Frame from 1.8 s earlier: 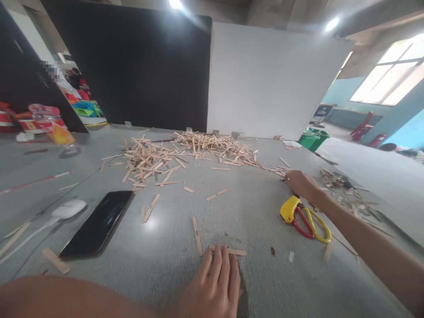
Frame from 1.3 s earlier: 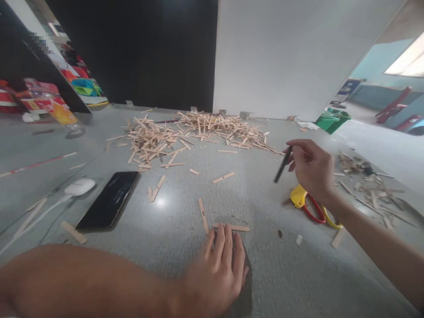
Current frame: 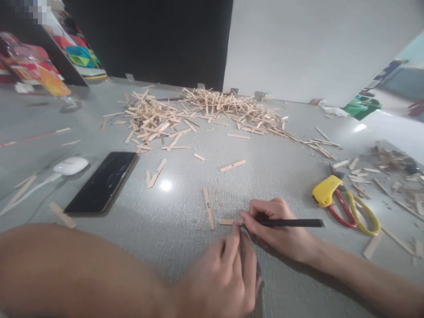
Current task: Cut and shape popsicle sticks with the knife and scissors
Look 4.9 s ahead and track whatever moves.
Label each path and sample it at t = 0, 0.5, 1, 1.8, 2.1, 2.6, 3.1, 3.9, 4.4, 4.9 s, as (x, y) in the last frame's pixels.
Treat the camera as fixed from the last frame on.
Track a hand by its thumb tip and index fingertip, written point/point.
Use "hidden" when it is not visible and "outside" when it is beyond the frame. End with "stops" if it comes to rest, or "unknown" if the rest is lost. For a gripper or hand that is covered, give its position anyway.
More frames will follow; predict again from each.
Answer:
black pen: (283, 223) (282, 221) (281, 220) (297, 204) (281, 221) (280, 218) stops
right hand: (240, 215)/(260, 232) (239, 216)/(259, 231) (238, 216)/(258, 231) (250, 196)/(263, 219) (238, 218)/(259, 232) (238, 216)/(258, 231) (238, 215)/(260, 229) (239, 217)/(262, 230) stops

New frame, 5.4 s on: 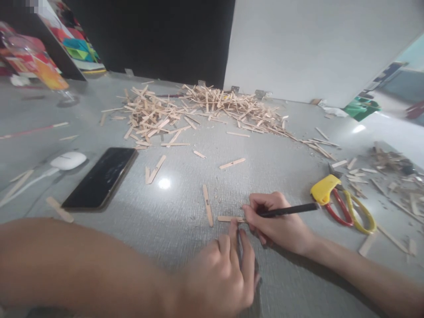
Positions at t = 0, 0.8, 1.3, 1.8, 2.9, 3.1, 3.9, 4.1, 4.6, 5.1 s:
right hand: (239, 211)/(258, 226) (239, 211)/(258, 227) (238, 209)/(256, 224) (235, 205)/(252, 224) (237, 206)/(254, 225) (235, 206)/(252, 224) (235, 206)/(254, 224) (237, 207)/(257, 224) (239, 207)/(255, 225) (232, 206)/(249, 224)

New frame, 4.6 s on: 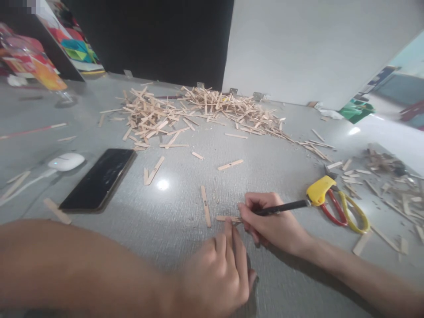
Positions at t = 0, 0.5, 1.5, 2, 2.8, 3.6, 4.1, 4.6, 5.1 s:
black pen: (274, 210) (270, 209) (272, 210) (270, 211) (273, 206) (261, 194) (226, 170) stops
wooden popsicle stick: (235, 219) (235, 218) (234, 218) (234, 218) (233, 219) (237, 217) (248, 218) stops
yellow and black utility knife: (320, 190) (320, 190) (320, 190) (320, 190) (320, 190) (320, 190) (320, 190) (279, 174) (324, 205)
left hand: (253, 263)/(239, 233) (255, 264)/(240, 234) (256, 265)/(240, 233) (255, 263)/(240, 234) (255, 267)/(240, 235) (252, 264)/(245, 229) (253, 266)/(251, 227) stops
right hand: (236, 208)/(252, 225) (230, 206)/(247, 224) (233, 207)/(251, 224) (231, 207)/(249, 224) (231, 206)/(249, 223) (244, 192)/(241, 181) (317, 174)/(318, 174) (280, 174)/(280, 168) (258, 199)/(260, 210)

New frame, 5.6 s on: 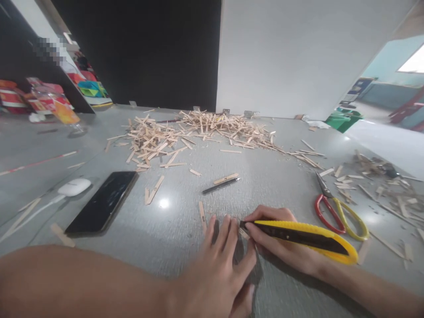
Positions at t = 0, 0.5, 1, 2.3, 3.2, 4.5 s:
left hand: (254, 288)/(254, 243) (255, 288)/(255, 242) (254, 288)/(255, 240) (249, 291)/(260, 248) (254, 305)/(262, 248) (260, 306)/(254, 242)
right hand: (245, 227)/(245, 232) (246, 226)/(247, 233) (246, 226)/(248, 235) (248, 225)/(261, 242) (250, 223)/(256, 236) (246, 228)/(245, 231)

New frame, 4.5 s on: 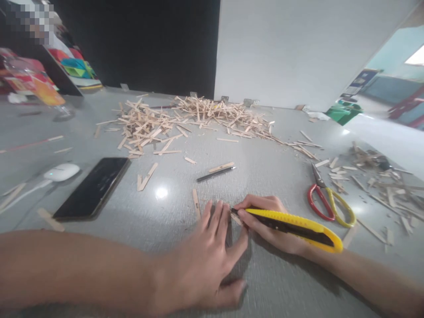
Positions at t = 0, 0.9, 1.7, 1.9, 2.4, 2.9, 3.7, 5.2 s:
wooden popsicle stick: (237, 219) (237, 220) (237, 219) (238, 218) (237, 218) (238, 219) (235, 210) (239, 214)
yellow and black utility knife: (289, 225) (288, 225) (290, 225) (291, 226) (294, 233) (297, 235) (298, 234) (293, 218)
left hand: (247, 286)/(245, 228) (245, 287)/(246, 230) (248, 287)/(249, 232) (253, 294)/(252, 228) (254, 298)/(247, 233) (251, 294)/(247, 234) (247, 282)/(243, 221) (246, 276)/(247, 221)
right hand: (238, 215)/(236, 218) (237, 215)/(235, 217) (238, 218)/(237, 221) (240, 216)/(238, 220) (241, 219)/(242, 225) (243, 220)/(252, 228) (245, 213)/(242, 215) (242, 206)/(241, 212)

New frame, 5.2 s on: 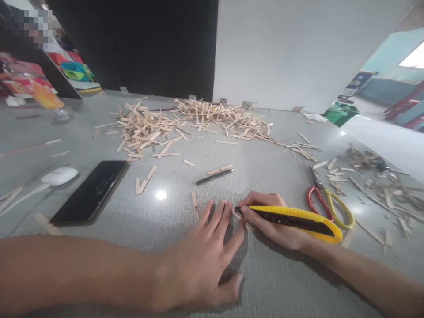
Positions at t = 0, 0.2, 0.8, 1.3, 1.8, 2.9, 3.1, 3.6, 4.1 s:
wooden popsicle stick: (238, 216) (239, 216) (240, 219) (241, 219) (241, 221) (241, 221) (240, 220) (234, 221) (221, 212)
yellow and black utility knife: (291, 220) (291, 219) (293, 227) (298, 231) (300, 233) (298, 243) (298, 243) (298, 256) (278, 243)
left hand: (245, 280)/(246, 224) (245, 282)/(246, 223) (253, 303)/(259, 228) (256, 305)/(256, 231) (252, 302)/(253, 232) (251, 307)/(256, 233) (252, 308)/(256, 234) (253, 309)/(241, 231) (216, 242)/(218, 219)
right hand: (241, 209)/(240, 214) (242, 209)/(241, 215) (240, 212)/(248, 224) (243, 216)/(256, 229) (243, 215)/(255, 229) (246, 219)/(242, 222) (246, 219)/(243, 221) (249, 221)/(241, 212) (253, 207)/(250, 193)

